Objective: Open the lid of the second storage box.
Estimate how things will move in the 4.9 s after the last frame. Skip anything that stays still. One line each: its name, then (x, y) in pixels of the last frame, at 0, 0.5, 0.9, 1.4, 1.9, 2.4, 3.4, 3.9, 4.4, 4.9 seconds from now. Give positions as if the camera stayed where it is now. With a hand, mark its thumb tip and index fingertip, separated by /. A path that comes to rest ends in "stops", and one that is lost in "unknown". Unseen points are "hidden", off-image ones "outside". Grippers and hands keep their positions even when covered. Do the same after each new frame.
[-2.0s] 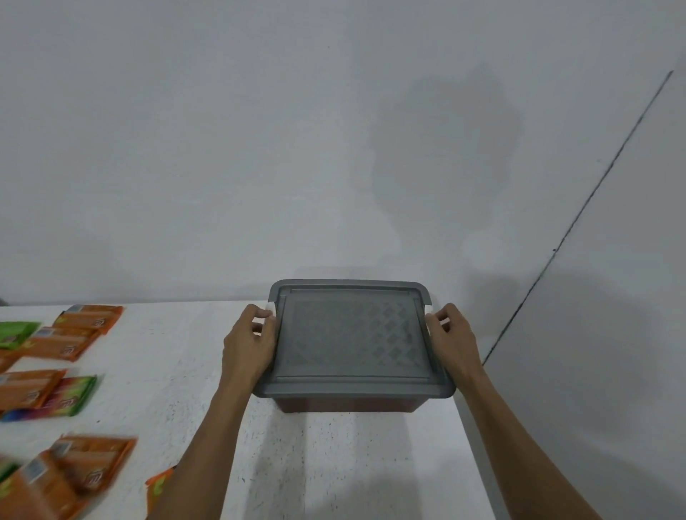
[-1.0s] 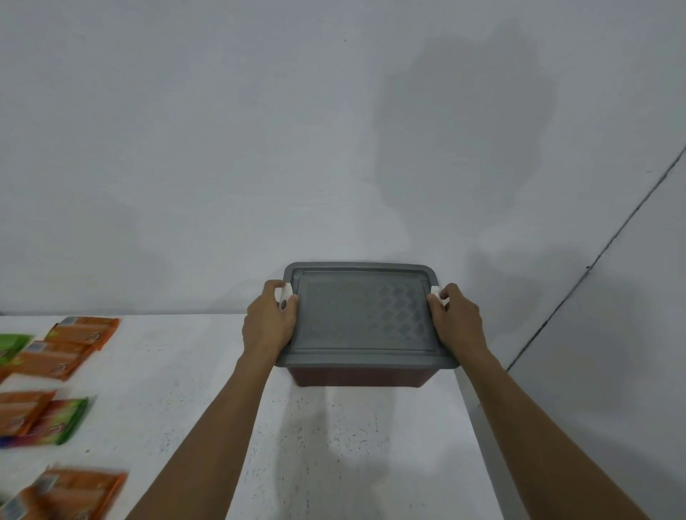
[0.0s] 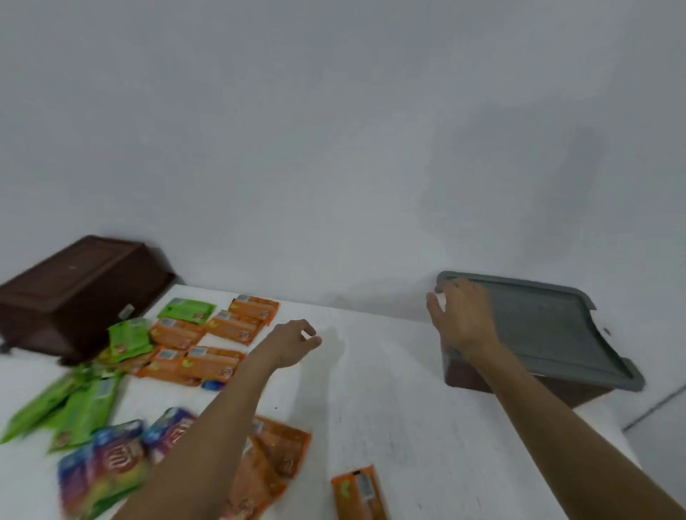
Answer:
brown storage box: (80, 295) (80, 295) (80, 295) (79, 291) (34, 272) (40, 246) (354, 362) (463, 489) outside outside
grey box lid: hidden hidden hidden hidden hidden hidden (338, 294) (414, 388) (488, 468) (534, 468)
left hand: (321, 337)/(314, 335) (126, 316)/(128, 313) (18, 308)/(19, 301) (16, 292)/outside outside outside (245, 312)/(282, 331) (322, 348)/(319, 339) (397, 389)/(373, 376) (448, 420)/(423, 429)
right hand: (431, 292)/(440, 301) (215, 281)/(228, 275) (105, 283)/(124, 275) (57, 293)/(107, 280) (69, 304)/(91, 277) (131, 232)/(117, 246) (428, 263)/(379, 299) (480, 383)/(459, 373) (563, 435)/(530, 410) (590, 406)/(612, 399)

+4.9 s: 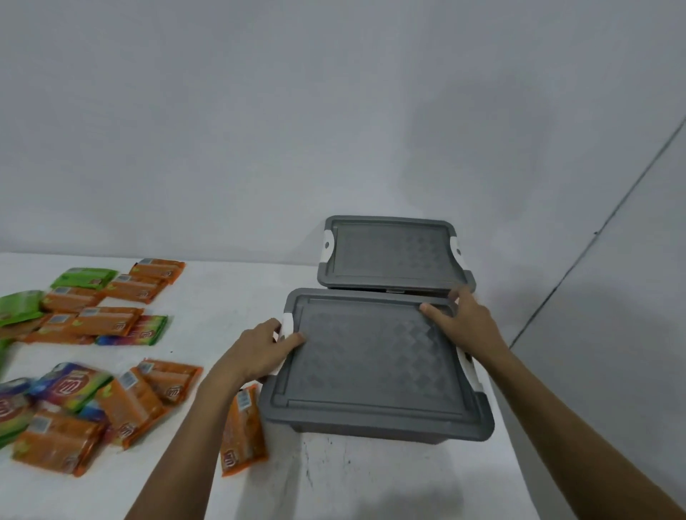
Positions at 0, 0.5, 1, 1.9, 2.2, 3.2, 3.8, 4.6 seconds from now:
brown storage box: (370, 402) (381, 410) (382, 436) (382, 436) (382, 436) (382, 436) (382, 436) (380, 386)
grey box lid: (375, 359) (377, 366) (379, 374) (382, 386) (387, 338) (394, 239) (384, 282) (379, 274)
left hand: (304, 331)/(287, 342) (304, 326)/(287, 346) (281, 333)/(300, 358) (292, 348)/(286, 357) (261, 296)/(279, 339) (309, 231)/(302, 217) (315, 262)/(309, 278) (297, 315)/(307, 326)
right hand: (421, 306)/(444, 300) (449, 342)/(462, 330) (478, 354)/(461, 374) (485, 363)/(477, 390) (532, 316)/(496, 354) (490, 234)/(498, 230) (451, 279)/(459, 300) (450, 334)/(457, 319)

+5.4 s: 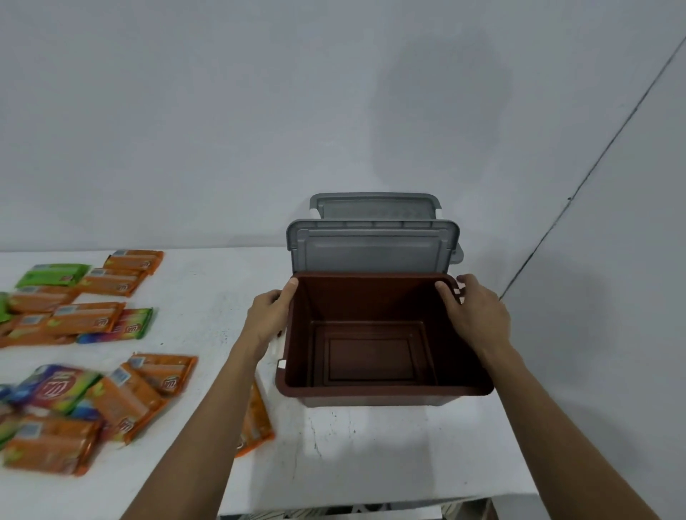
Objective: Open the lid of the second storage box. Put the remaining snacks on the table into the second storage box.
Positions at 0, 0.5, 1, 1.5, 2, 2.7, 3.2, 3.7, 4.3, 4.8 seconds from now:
orange snack packet: (254, 420) (254, 420) (234, 414) (228, 403) (202, 385) (190, 373) (176, 362) (227, 319) (340, 309) (332, 329)
rainbow snack packet: (58, 388) (58, 388) (58, 388) (58, 388) (48, 383) (79, 381) (63, 349) (146, 316) (262, 272) (297, 288)
left hand: (295, 277)/(293, 307) (192, 343)/(197, 342) (129, 398)/(137, 373) (133, 394)/(130, 366) (86, 374)/(83, 359) (85, 372)/(49, 345) (52, 335)/(37, 316) (122, 317)/(145, 310) (254, 268)/(253, 260) (284, 279)/(281, 277)
right hand: (442, 282)/(459, 283) (268, 329)/(283, 317) (201, 400)/(229, 366) (198, 394)/(224, 353) (203, 366)/(199, 344) (182, 369)/(191, 350) (177, 358)/(191, 337) (233, 315)/(249, 295) (343, 303)/(353, 298) (331, 325)/(351, 319)

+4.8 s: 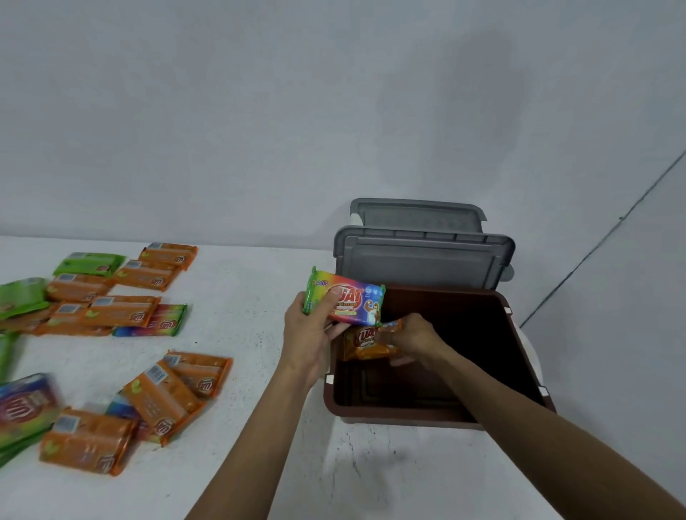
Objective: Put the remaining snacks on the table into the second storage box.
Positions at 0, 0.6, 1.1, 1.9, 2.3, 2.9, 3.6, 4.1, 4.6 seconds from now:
orange snack packet: (163, 398) (163, 398) (163, 398) (163, 398) (163, 398) (163, 398) (148, 392) (165, 378) (198, 375)
rainbow snack packet: (344, 297) (346, 300) (395, 307) (432, 346) stops
rainbow snack packet: (129, 414) (129, 414) (129, 414) (129, 414) (129, 414) (129, 414) (129, 414) (146, 412) (145, 412)
left hand: (335, 288)/(329, 285) (325, 283)/(331, 283) (340, 288)/(338, 279) (339, 304)/(334, 285) (341, 305)/(334, 283) (201, 359)/(203, 339) (99, 399)/(119, 393) (137, 396)/(128, 381) (150, 392)/(136, 378)
right hand: (371, 337)/(389, 331) (390, 299)/(396, 314) (407, 304)/(408, 298) (442, 341)/(461, 330) (433, 336)/(453, 328) (285, 316)/(294, 313) (129, 422)/(166, 364) (153, 379)/(177, 355) (193, 369)/(202, 355)

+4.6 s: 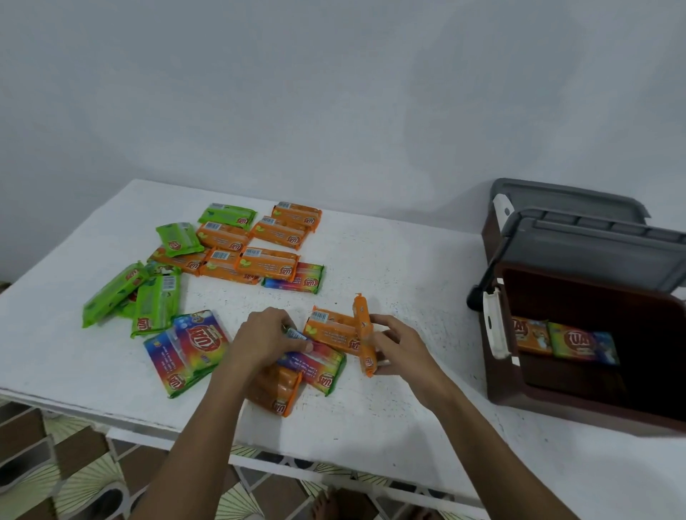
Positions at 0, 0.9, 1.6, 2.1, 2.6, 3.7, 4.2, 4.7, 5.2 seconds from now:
orange snack packet: (364, 335) (465, 292) (562, 308) (528, 321) (534, 330) stops
rainbow snack packet: (312, 360) (346, 294) (435, 288) (459, 286) (493, 285) (591, 328) (569, 340) (579, 341) (592, 341)
left hand: (314, 342)/(294, 327) (330, 279)/(338, 274) (424, 246)/(453, 257) (451, 246)/(481, 256) (483, 252)/(496, 258) (511, 285)/(514, 278) (508, 284)/(517, 283) (517, 301)/(516, 276) (368, 316)/(371, 303)
right hand: (364, 329)/(363, 316) (483, 282)/(482, 277) (579, 302)/(573, 306) (534, 318)/(548, 321) (556, 294)/(560, 306) (626, 322)/(633, 318) (608, 331)/(621, 332) (616, 316)/(627, 326) (518, 279)/(515, 273)

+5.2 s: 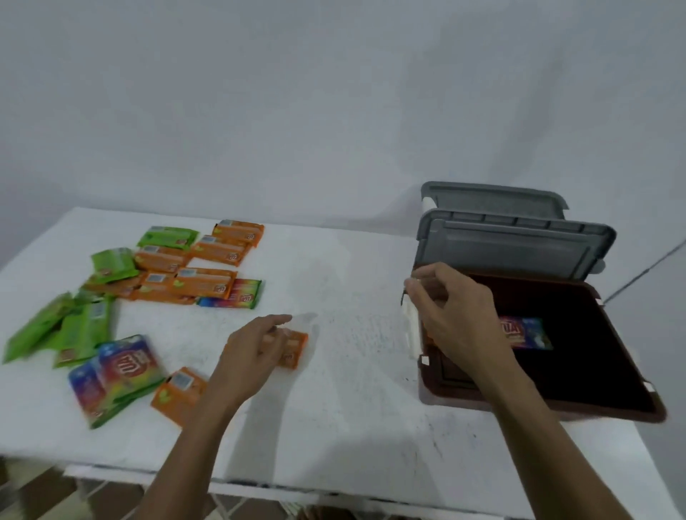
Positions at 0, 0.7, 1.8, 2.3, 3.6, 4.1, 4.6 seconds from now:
orange snack packet: (285, 347) (257, 342) (277, 325) (281, 325) (478, 308) (453, 317) (461, 321)
rainbow snack packet: (130, 365) (130, 365) (129, 357) (158, 329) (421, 286) (424, 296) (426, 297)
left hand: (285, 328)/(292, 315) (202, 369)/(211, 360) (160, 368)/(108, 355) (165, 337)/(138, 321) (422, 275)/(408, 263) (422, 284)/(409, 273) (426, 284)/(413, 273)
right hand: (408, 280)/(412, 274) (243, 361)/(259, 321) (278, 321)/(290, 294) (284, 321)/(291, 306) (484, 301)/(487, 304) (457, 318)/(476, 319) (480, 281)/(481, 289)

